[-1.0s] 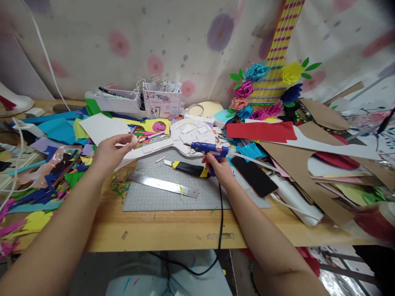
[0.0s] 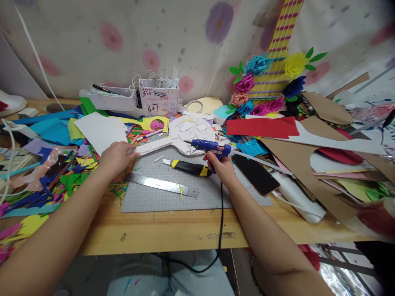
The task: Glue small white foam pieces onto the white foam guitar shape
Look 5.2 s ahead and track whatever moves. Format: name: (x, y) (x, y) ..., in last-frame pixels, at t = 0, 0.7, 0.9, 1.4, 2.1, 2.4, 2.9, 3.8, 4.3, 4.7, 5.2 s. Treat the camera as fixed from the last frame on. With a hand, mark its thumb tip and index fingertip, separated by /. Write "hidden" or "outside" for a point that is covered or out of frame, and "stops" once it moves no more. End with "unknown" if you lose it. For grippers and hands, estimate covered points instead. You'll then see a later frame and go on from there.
blue hot glue gun: (210, 146) (210, 146) (210, 146) (224, 140) (217, 145) (213, 146) (212, 143) (205, 141) (205, 140) (215, 138) (216, 137)
tiny white foam strip: (158, 159) (158, 159) (158, 159) (158, 159) (161, 148) (171, 149) (171, 140) (176, 144) (177, 145) (176, 141) (180, 140)
left hand: (139, 153)/(136, 149) (141, 155)/(138, 151) (142, 155)/(138, 152) (143, 151)/(140, 143) (162, 152)/(164, 143) (177, 155)/(175, 148) (177, 144)/(173, 136) (180, 147)/(177, 139) (181, 149)/(179, 142) (174, 145)/(177, 141) (179, 145)/(179, 143)
right hand: (206, 151)/(206, 160) (207, 150)/(206, 159) (206, 150)/(206, 160) (219, 143)/(217, 153) (213, 147)/(213, 159) (209, 149)/(211, 162) (208, 145)/(210, 156) (202, 144)/(208, 157) (203, 143)/(207, 156) (211, 141)/(214, 155) (213, 140)/(215, 154)

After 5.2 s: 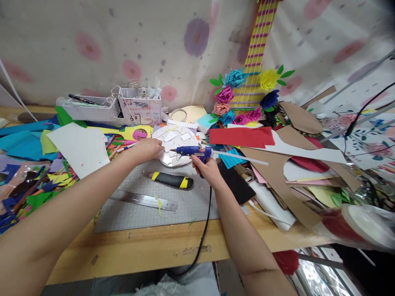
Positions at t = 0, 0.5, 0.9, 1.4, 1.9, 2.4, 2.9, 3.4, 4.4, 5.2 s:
blue hot glue gun: (195, 151) (200, 149) (200, 149) (203, 148) (211, 147) (214, 145) (209, 147) (207, 149) (202, 150) (192, 157)
white foam guitar shape: (167, 143) (167, 143) (167, 143) (167, 143) (163, 147) (134, 153) (115, 164) (107, 168) stops
small white foam piece: hidden hidden hidden hidden hidden hidden (170, 153) (172, 153) (159, 159) (162, 160)
left hand: (161, 157)/(161, 154) (150, 155)/(160, 141) (149, 157)/(162, 143) (149, 159)/(163, 142) (144, 158)/(147, 144) (102, 163)/(98, 152) (91, 165)/(86, 155) (173, 159)/(173, 149) (165, 159)/(161, 150) (167, 164)/(163, 156)
right hand: (191, 155)/(195, 168) (196, 152)/(197, 164) (196, 152)/(196, 164) (198, 150)/(199, 161) (206, 148)/(205, 157) (210, 146)/(208, 156) (206, 149)/(204, 159) (203, 150)/(202, 159) (198, 152)/(197, 162) (188, 161)/(193, 173)

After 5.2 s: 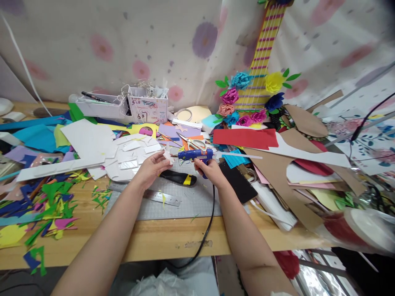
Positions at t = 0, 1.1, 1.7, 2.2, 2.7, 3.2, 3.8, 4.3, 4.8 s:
small white foam piece: (168, 156) (162, 151) (162, 159) (165, 162) (162, 163) (140, 148) stops
left hand: (172, 161)/(169, 153) (164, 154)/(163, 148) (161, 156)/(163, 160) (163, 157)/(167, 162) (160, 159)/(165, 162) (139, 152)/(141, 148) stops

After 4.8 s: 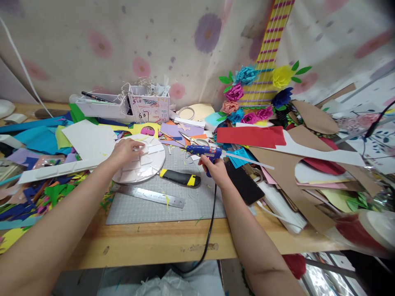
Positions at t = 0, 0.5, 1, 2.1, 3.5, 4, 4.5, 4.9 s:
small narrow white foam piece: hidden hidden hidden (173, 156) (163, 155) (124, 151) stops
left hand: (142, 151)/(144, 147) (134, 140)/(135, 135) (167, 152)/(173, 152) (176, 165)/(175, 151) (167, 163)/(164, 150) (126, 158)/(128, 149) unknown

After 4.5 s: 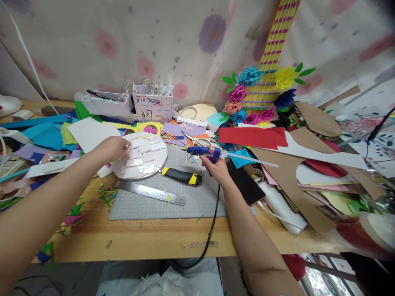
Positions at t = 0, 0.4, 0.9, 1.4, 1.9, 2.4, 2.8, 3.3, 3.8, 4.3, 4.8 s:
blue hot glue gun: (204, 151) (205, 151) (205, 151) (205, 151) (215, 147) (228, 143) (232, 143) (232, 143) (231, 143) (237, 143) (240, 142)
black and yellow utility knife: (180, 176) (180, 176) (180, 176) (180, 176) (181, 176) (189, 177) (207, 183) (201, 181) stops
long white foam strip: hidden hidden hidden hidden hidden hidden hidden hidden (209, 144) (202, 139) (196, 132)
right hand: (200, 155)/(204, 166) (201, 155)/(204, 165) (201, 155)/(204, 165) (201, 155)/(203, 166) (210, 149)/(208, 157) (222, 145)/(217, 151) (226, 144)/(222, 150) (226, 144)/(221, 150) (225, 145)/(220, 151) (231, 144)/(225, 149) (234, 144)/(227, 149)

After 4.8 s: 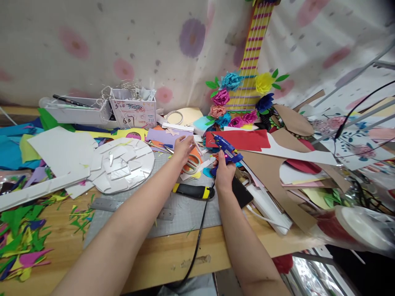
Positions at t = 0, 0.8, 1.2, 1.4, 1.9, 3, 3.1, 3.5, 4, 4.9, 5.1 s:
blue hot glue gun: (226, 148) (220, 148) (209, 151) (206, 151) (199, 159) (193, 162) (194, 161) (194, 161) (200, 156) (203, 156) (210, 153)
long white foam strip: (182, 139) (179, 152) (180, 155) (178, 155) (164, 159) (164, 172) (164, 172) (163, 172) (131, 157) (125, 163) (126, 163)
left hand: (195, 136)/(189, 134) (189, 149)/(182, 146) (188, 151)/(185, 153) (181, 155)/(178, 154) (158, 154)/(163, 154) (162, 158)/(169, 161) (163, 158)/(169, 164) (163, 159)/(166, 165) (142, 162)/(140, 151) (123, 166)/(127, 153) (125, 170)/(127, 154)
right hand: (221, 150)/(215, 155) (215, 151)/(210, 153) (203, 155)/(199, 157) (199, 157)/(195, 158) (195, 163)/(194, 172) (189, 168)/(193, 173) (190, 167)/(194, 173) (190, 167)/(193, 174) (195, 160)/(196, 168) (197, 159)/(197, 167) (204, 154)/(201, 163)

